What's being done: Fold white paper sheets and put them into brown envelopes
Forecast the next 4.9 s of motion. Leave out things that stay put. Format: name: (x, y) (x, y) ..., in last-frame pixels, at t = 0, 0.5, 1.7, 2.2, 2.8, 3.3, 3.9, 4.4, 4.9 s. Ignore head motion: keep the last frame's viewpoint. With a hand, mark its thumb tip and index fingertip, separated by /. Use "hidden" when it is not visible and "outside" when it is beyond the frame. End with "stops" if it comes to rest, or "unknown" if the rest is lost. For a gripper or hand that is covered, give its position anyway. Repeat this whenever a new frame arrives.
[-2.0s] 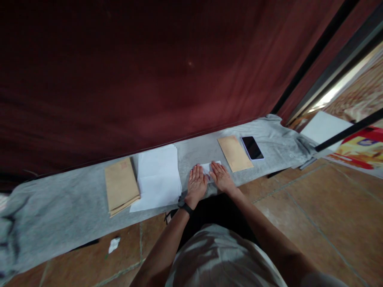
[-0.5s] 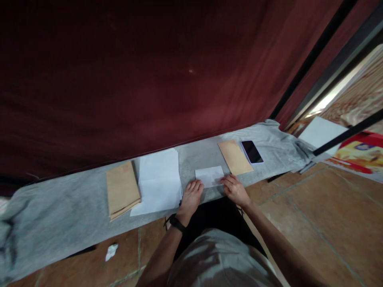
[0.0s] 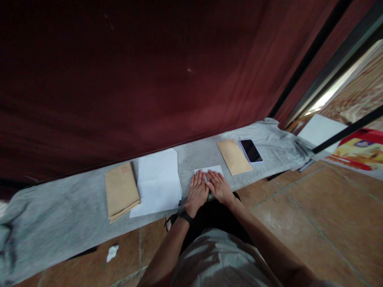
left hand: (207, 184)/(205, 173) (203, 184)/(198, 173) (205, 195)/(201, 182) (208, 189)/(206, 177) (209, 181)/(208, 171) (201, 179)/(199, 170) (196, 175)/(198, 175) (203, 168)/(203, 171) (206, 178)/(203, 177)
right hand: (207, 184)/(206, 174) (214, 181)/(215, 170) (219, 190)/(220, 178) (211, 186)/(212, 176) (208, 177)/(206, 169) (212, 175)/(212, 167) (212, 177)/(212, 167) (211, 180)/(206, 170) (216, 177)/(213, 174)

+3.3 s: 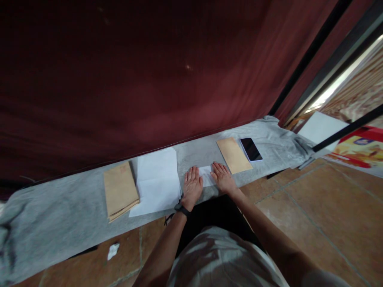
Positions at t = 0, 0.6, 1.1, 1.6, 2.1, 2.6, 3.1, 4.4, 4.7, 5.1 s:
folded white paper sheet: (207, 175) (207, 178) (207, 169) (207, 173) (213, 185) (215, 182) (212, 179) stops
brown envelope: (121, 188) (121, 188) (121, 188) (121, 188) (121, 188) (121, 188) (121, 188) (121, 194) (159, 188) (170, 185)
left hand: (200, 178)/(198, 169) (195, 174)/(198, 174) (202, 167)/(202, 171) (205, 178)/(203, 177) (206, 183)/(204, 176) (206, 187)/(204, 185) (196, 180)/(198, 177) (118, 206)/(114, 210) (174, 192)/(170, 196) (188, 196)/(188, 197)
right hand: (211, 174)/(212, 166) (211, 176)/(212, 166) (211, 180)/(206, 169) (216, 177)/(213, 173) (217, 183)/(215, 181) (222, 178)/(222, 175) (220, 178)/(225, 177) (223, 185)/(227, 179) (218, 192)/(221, 188) (207, 194)/(204, 190)

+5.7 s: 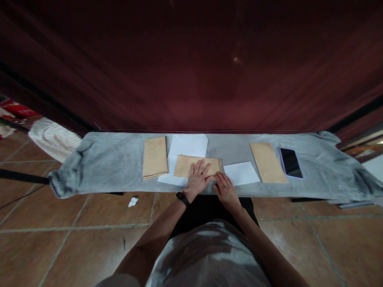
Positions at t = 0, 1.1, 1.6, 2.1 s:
right hand: (215, 187)/(213, 176) (220, 167)/(216, 169) (212, 163)/(211, 164) (212, 167)/(210, 165)

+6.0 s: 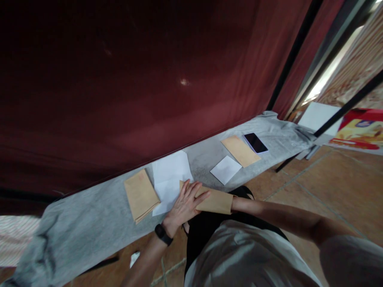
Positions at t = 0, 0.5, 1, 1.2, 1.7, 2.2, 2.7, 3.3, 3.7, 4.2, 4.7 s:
folded white paper sheet: (226, 170) (226, 170) (226, 170) (224, 169) (224, 170) (227, 164) (225, 176) (227, 178) (226, 176) (222, 173) (226, 168)
brown envelope: (206, 199) (203, 195) (193, 186) (193, 186) (192, 185) (192, 185) (192, 186) (192, 186) (193, 184) (203, 182) (209, 178)
left hand: (200, 209)/(209, 192) (200, 204)/(206, 187) (195, 197)/(193, 176) (194, 196)/(190, 175) (193, 196)/(190, 175) (193, 196)/(189, 175) (194, 197)/(190, 176) (194, 196)/(189, 174) (195, 193)/(191, 173) (206, 192)/(202, 170) (211, 189)/(210, 168)

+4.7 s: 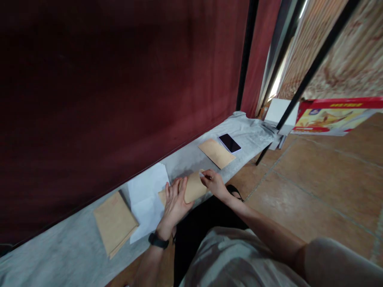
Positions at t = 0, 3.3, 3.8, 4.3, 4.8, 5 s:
brown envelope: (187, 190) (184, 166) (190, 171) (191, 171) (189, 167) (188, 167)
left hand: (190, 200)/(186, 179) (187, 177)/(184, 173) (185, 180)/(182, 177) (192, 163)/(190, 156) (197, 175)/(196, 166) (198, 187)/(198, 177)
right hand: (201, 178)/(200, 180) (204, 170)/(198, 170) (204, 179)/(201, 179) (203, 179)/(199, 179) (205, 178)/(200, 177) (207, 175)/(201, 175)

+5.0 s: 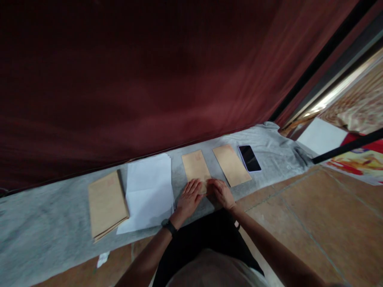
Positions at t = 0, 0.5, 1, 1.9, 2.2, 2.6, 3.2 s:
left hand: (201, 196)/(203, 185) (200, 197)/(201, 188) (199, 196)/(200, 187) (196, 196)/(199, 190) (202, 178)/(202, 170) (205, 162)/(202, 154) (203, 204)/(205, 192)

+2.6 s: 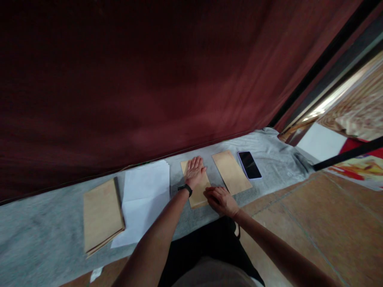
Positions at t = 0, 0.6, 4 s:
brown envelope: (197, 183) (196, 182) (194, 196)
left hand: (204, 168)/(202, 160) (202, 213)/(204, 200) (201, 209)/(205, 201)
right hand: (209, 200)/(205, 195) (210, 200)/(206, 196) (221, 251)/(207, 252)

